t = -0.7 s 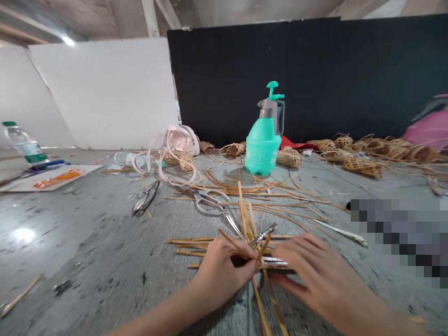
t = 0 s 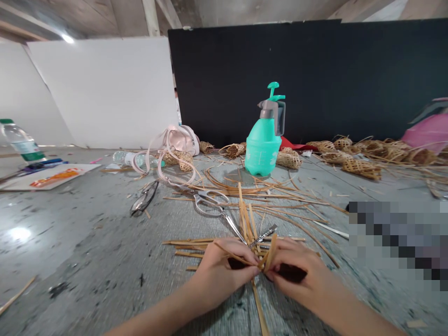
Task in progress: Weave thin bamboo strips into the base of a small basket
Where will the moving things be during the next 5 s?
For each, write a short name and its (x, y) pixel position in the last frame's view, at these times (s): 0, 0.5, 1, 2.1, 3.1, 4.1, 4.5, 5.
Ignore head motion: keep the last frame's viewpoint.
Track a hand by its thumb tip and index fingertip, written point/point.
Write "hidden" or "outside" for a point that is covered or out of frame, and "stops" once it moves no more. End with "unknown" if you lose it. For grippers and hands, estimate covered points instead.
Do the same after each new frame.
left hand: (257, 268)/(259, 271) (258, 268)/(262, 272) (264, 279)/(263, 279) (255, 266)/(266, 272) (252, 284)/(263, 284) (249, 276)/(256, 290) (255, 284)/(243, 296) (258, 283)/(250, 289)
right hand: (271, 269)/(275, 282) (270, 266)/(266, 267) (270, 269)/(264, 274) (263, 265)/(261, 268) (264, 268)/(258, 270) (264, 268)/(256, 273) (261, 266)/(256, 269) (260, 266)/(256, 268)

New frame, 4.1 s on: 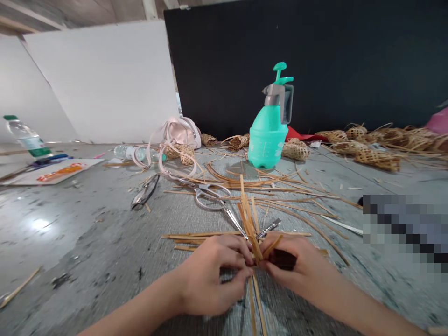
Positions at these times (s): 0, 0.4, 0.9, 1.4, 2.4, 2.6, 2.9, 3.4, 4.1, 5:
left hand: (249, 274)/(257, 289) (255, 282)/(243, 293) (258, 281)/(250, 286) (261, 294)/(256, 293) (258, 261)/(255, 255) (254, 260)/(251, 261) (253, 257)/(252, 253) (258, 259)/(254, 258) (254, 251)/(241, 253) (260, 264)/(256, 265)
right hand: (266, 265)/(257, 270) (263, 263)/(257, 266) (261, 263)/(257, 265) (261, 263)/(256, 264) (262, 263)/(260, 265) (266, 263)/(262, 260) (268, 267)/(263, 264) (267, 265)/(261, 267) (263, 262)/(262, 266) (264, 261)/(265, 260)

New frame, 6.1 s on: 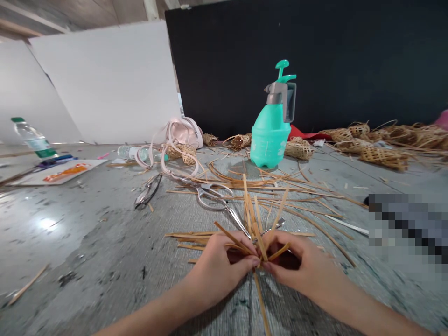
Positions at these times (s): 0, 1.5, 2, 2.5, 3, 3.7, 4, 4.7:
left hand: (257, 263)/(261, 265) (258, 259)/(266, 254) (260, 260)/(266, 256) (268, 255)/(270, 264) (268, 257)/(271, 271) (264, 252)/(267, 261) (262, 252)/(266, 264) (264, 256)/(264, 259)
right hand: (264, 266)/(261, 261) (262, 256)/(261, 263) (265, 263)/(266, 264) (262, 263)/(268, 269) (278, 262)/(273, 274) (270, 266)/(263, 260) (271, 266)/(263, 262) (267, 259)/(267, 258)

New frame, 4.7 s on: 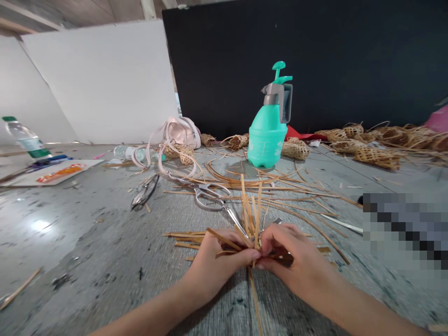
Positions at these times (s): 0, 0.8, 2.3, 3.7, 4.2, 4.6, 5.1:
left hand: (261, 255)/(260, 258) (261, 253)/(258, 258) (259, 255)/(260, 260) (261, 283)/(251, 264) (255, 268)/(246, 255) (262, 265)/(254, 261) (260, 269)/(265, 272)
right hand: (264, 258)/(264, 257) (256, 251)/(257, 250) (271, 257)/(267, 272) (260, 266)/(258, 273) (259, 266)/(257, 273) (260, 267)/(262, 272) (260, 265)/(263, 271)

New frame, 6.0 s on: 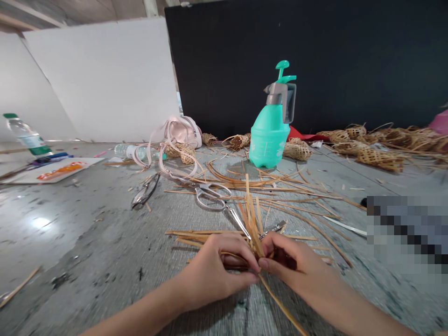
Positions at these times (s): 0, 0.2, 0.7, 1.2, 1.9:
left hand: (260, 279)/(265, 280) (269, 274)/(263, 271) (272, 270)/(260, 263) (261, 260)/(251, 261) (261, 260)/(256, 257)

